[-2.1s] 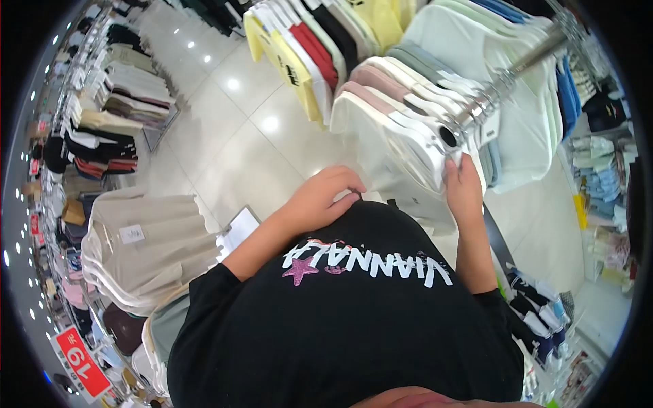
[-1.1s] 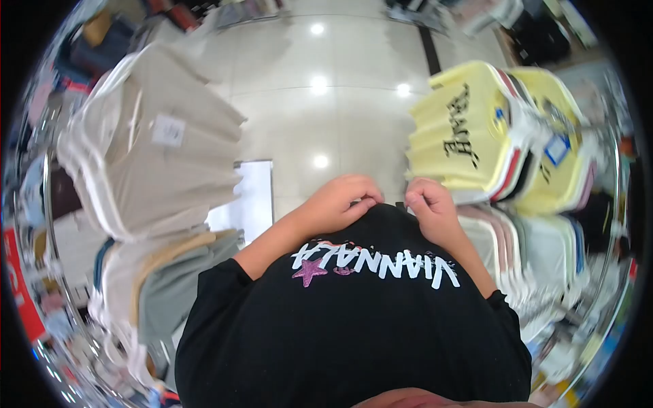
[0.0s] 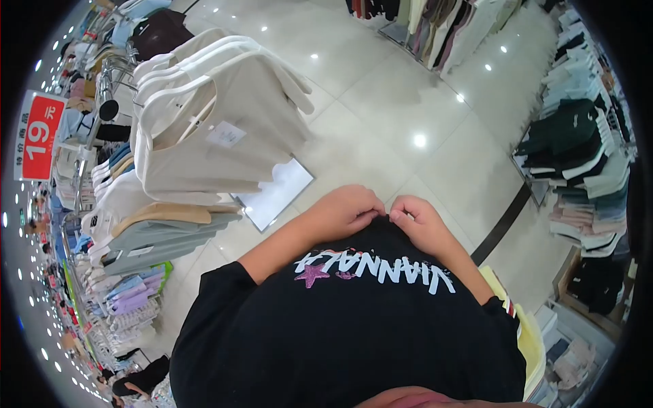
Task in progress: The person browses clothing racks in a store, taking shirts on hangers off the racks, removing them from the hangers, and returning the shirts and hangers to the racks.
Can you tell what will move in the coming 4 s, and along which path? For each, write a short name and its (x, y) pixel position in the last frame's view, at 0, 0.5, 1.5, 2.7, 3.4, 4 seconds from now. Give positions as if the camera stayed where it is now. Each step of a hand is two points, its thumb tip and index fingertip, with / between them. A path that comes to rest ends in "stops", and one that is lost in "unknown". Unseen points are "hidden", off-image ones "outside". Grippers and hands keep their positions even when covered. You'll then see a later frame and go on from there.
left hand: (372, 215)/(378, 213) (362, 115)/(365, 115) (277, 5)/(277, 5) outside (173, 27)/(175, 27) (146, 30)/(148, 31)
right hand: (390, 214)/(393, 220) (377, 123)/(389, 131) outside outside (176, 20)/(177, 15) (154, 26)/(154, 22)

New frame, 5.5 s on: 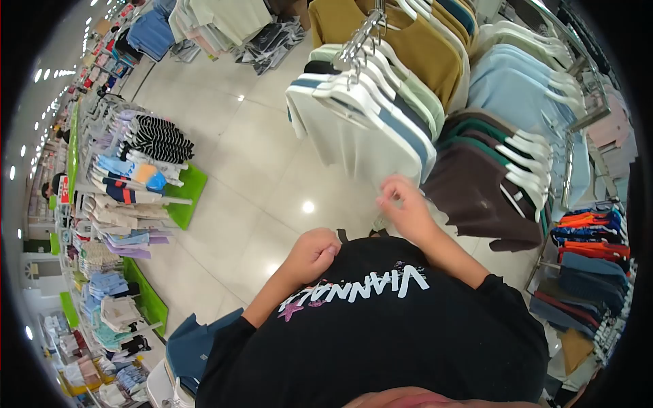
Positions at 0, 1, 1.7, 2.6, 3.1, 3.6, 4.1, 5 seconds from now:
white T-shirt: (393, 105) (383, 95) (418, 210) (325, 287) (328, 278) (324, 284) (309, 304) (345, 229)
white plastic hanger: (362, 80) (357, 79) (435, 213) (379, 277) (377, 237) (368, 244) (338, 294) (493, 230)
left hand: (333, 250)/(333, 253) (332, 95)/(335, 74) (328, 109)/(336, 83) (326, 253)/(332, 242) (296, 250)/(301, 235) (298, 252)/(296, 239) (308, 274)/(301, 259) (326, 209)/(332, 211)
right hand: (381, 203)/(385, 198) (384, 112)/(394, 111) (433, 253)/(437, 260) (379, 304)/(395, 307) (344, 276)/(347, 263) (355, 293)/(351, 286) (336, 310)/(351, 302) (447, 296)/(446, 284)

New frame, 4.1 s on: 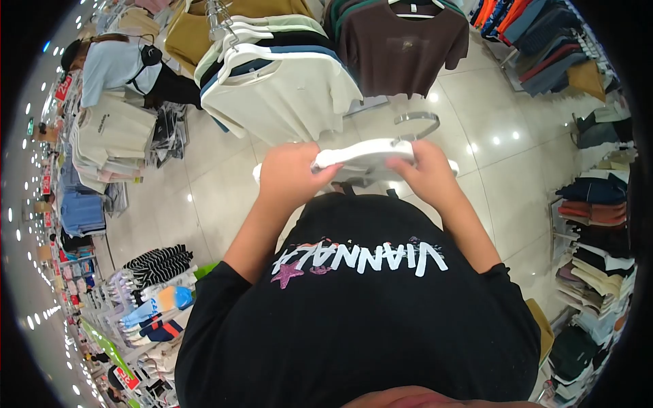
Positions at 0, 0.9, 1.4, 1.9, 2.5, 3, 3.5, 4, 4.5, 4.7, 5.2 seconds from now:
white T-shirt: (357, 173) (335, 130) (260, 99) (229, 98) (264, 56) (286, 68) (349, 106) (392, 132) (365, 161) (335, 149) (244, 140)
white plastic hanger: (372, 151) outside (300, 28) (236, 50) stops
left hand: (333, 165)/(315, 162) (303, 134)/(308, 134) (252, 103)/(263, 103) (223, 100)/(235, 98) (260, 64)/(264, 53) (282, 69)/(287, 54) (316, 110)/(316, 108) (359, 125)/(357, 116) (364, 156)/(373, 153) (301, 148)/(302, 143) (202, 156)/(197, 151)
right hand: (387, 166)/(390, 150) (432, 55)/(424, 57) (317, 26)/(324, 24) (253, 38)/(252, 33) (265, 48)/(262, 67) (275, 73)/(280, 78) (380, 100)/(388, 102) (409, 154)/(412, 152) (382, 173)/(381, 171) (351, 158)/(357, 157) (333, 127)/(334, 122)

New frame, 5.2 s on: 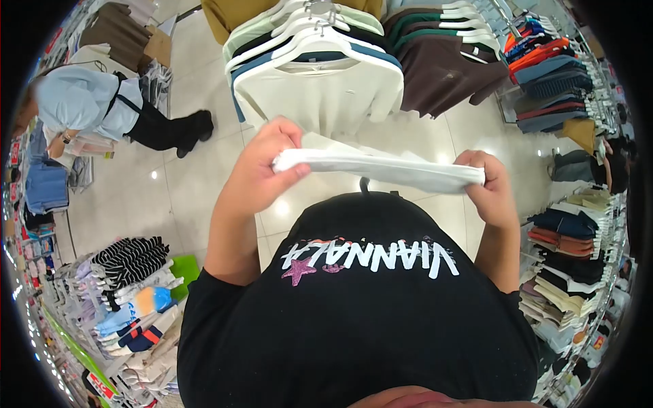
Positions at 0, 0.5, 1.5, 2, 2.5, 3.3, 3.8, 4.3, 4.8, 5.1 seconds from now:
white T-shirt: (377, 170) (329, 175) (349, 161) (361, 105) (359, 77) (378, 70) (359, 88) (341, 160) (324, 166) (325, 177)
white plastic hanger: (311, 35) (311, 35) (311, 35) (311, 35) (311, 35) (371, 16) (420, 74) (359, 138) (362, 116) (346, 96)
left hand: (305, 172)/(296, 163) (337, 166)/(350, 168) (344, 160)/(348, 150) (300, 93)/(304, 87) (344, 71)/(337, 69) (380, 72)/(383, 69) (337, 59)/(341, 59) (329, 153)/(319, 131) (328, 151)/(308, 137) (308, 140)/(286, 126)
right hand: (465, 185)/(471, 183) (334, 211)/(341, 199) (373, 156)/(362, 146) (408, 99)/(410, 96) (373, 37)/(361, 24) (405, 13)/(400, 12) (465, 70)/(459, 76) (382, 142)/(383, 138) (329, 194)/(332, 155) (338, 202)/(342, 192)

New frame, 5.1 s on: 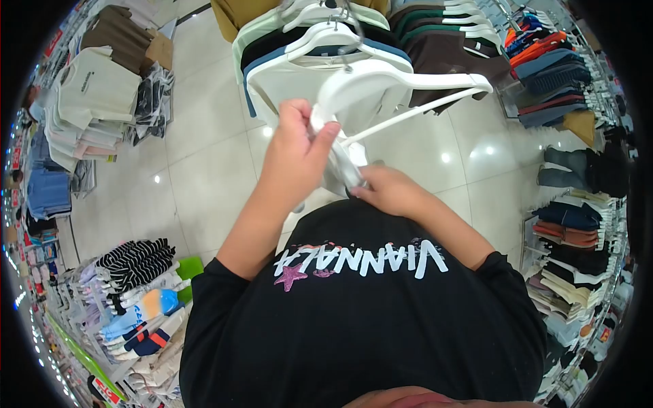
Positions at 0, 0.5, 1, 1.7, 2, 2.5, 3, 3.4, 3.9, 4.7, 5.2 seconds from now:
white T-shirt: (345, 165) (323, 169) (337, 165) (455, 104) (482, 78) (429, 36) (306, 35) (318, 43) (318, 43) hidden hidden
white plastic hanger: (367, 84) (285, 136) (318, 144) (470, 93) (500, 71) (413, 22) (324, 24) (332, 26) (332, 26) hidden hidden
left hand: (333, 125)/(309, 112) (247, 148)/(235, 146) (303, 156)/(278, 143) (403, 82)/(397, 62) (387, 57)/(387, 39) (401, 54)/(407, 39) (295, 48)/(284, 14) (296, 63)/(294, 40) (297, 56)/(295, 37) (307, 72)/(295, 70) (478, 145)/(473, 143)
right hand: (356, 191)/(360, 182) (414, 165)/(412, 160) (390, 157)/(384, 138) (498, 116)/(504, 118) (529, 99)/(535, 100) (454, 37)/(461, 39) (360, 30)/(371, 28) (365, 55)/(373, 32) (377, 47)/(381, 20) (431, 301)/(427, 303) (490, 243)/(485, 249)

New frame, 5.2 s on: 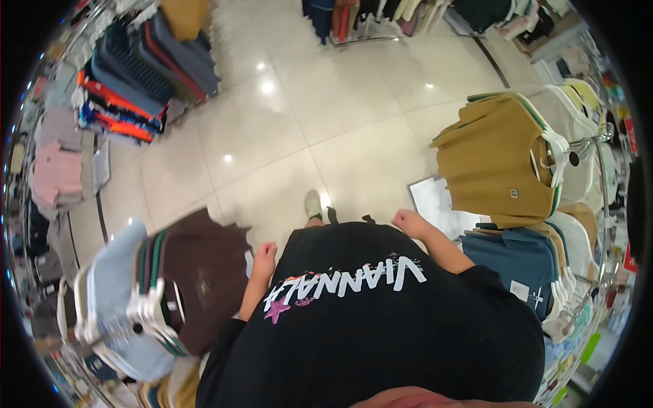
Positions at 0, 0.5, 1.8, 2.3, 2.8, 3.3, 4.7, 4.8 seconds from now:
left hand: (275, 250)/(274, 252) (369, 122)/(351, 116) (477, 17)/(473, 14) (475, 12)/(468, 7) (506, 26)/(501, 20) (536, 50)/(533, 44) (584, 125)/(583, 125) (587, 133)/(586, 134)
right hand: (392, 223)/(399, 225) (386, 134)/(408, 143) (477, 20)/(483, 24) (476, 13)/(477, 16) (510, 26)/(509, 27) (538, 51)/(537, 53) (587, 124)/(583, 126) (589, 133)/(585, 134)

